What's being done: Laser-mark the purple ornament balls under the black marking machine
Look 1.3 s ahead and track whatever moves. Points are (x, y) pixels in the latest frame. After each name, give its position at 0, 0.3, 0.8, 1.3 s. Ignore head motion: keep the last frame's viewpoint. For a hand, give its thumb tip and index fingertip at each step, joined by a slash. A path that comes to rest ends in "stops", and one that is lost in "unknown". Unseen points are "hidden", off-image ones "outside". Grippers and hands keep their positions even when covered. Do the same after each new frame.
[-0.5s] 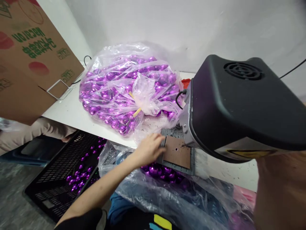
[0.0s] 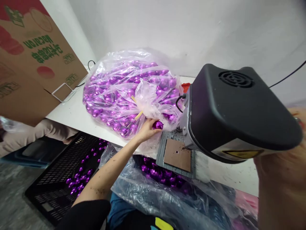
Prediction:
shiny purple ornament ball: (158, 125) (159, 132) (164, 146) (169, 147)
left hand: (161, 129)/(160, 120) (156, 129)/(160, 128) (163, 138)/(166, 138) (174, 151)/(171, 140)

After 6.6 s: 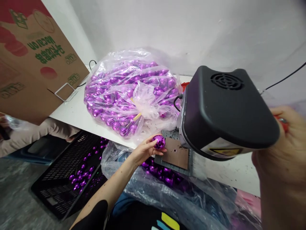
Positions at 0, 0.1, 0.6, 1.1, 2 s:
shiny purple ornament ball: (159, 142) (160, 145) (165, 150) (166, 144) (167, 144)
left hand: (158, 142)/(162, 135) (158, 143)/(163, 137) (161, 147)/(167, 144) (170, 148)/(167, 137) (166, 143)/(168, 138)

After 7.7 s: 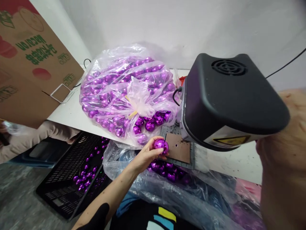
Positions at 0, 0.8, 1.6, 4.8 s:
shiny purple ornament ball: (161, 147) (165, 141) (174, 141) (176, 147)
left hand: (165, 150)/(163, 139) (160, 139)/(166, 133) (177, 147)/(175, 136) (182, 153)/(178, 141)

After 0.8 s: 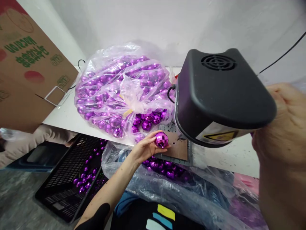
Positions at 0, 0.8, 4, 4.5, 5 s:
shiny purple ornament ball: (162, 140) (171, 139) (173, 145) hidden hidden
left hand: (157, 138)/(163, 132) (174, 145)/(172, 134) (180, 151)/(175, 139) (154, 126)/(150, 116) (157, 138)/(160, 127)

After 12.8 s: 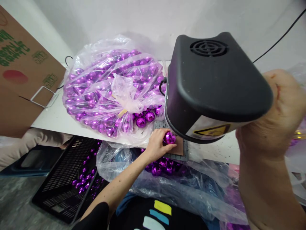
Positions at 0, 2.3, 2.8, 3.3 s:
shiny purple ornament ball: (170, 138) (172, 139) (162, 154) hidden
left hand: (176, 145)/(173, 133) (178, 144)/(175, 134) (165, 158)/(165, 143) (151, 134)/(148, 129)
right hand: (249, 78)/(237, 94) (197, 149)/(195, 150) (262, 96)/(241, 100) unknown

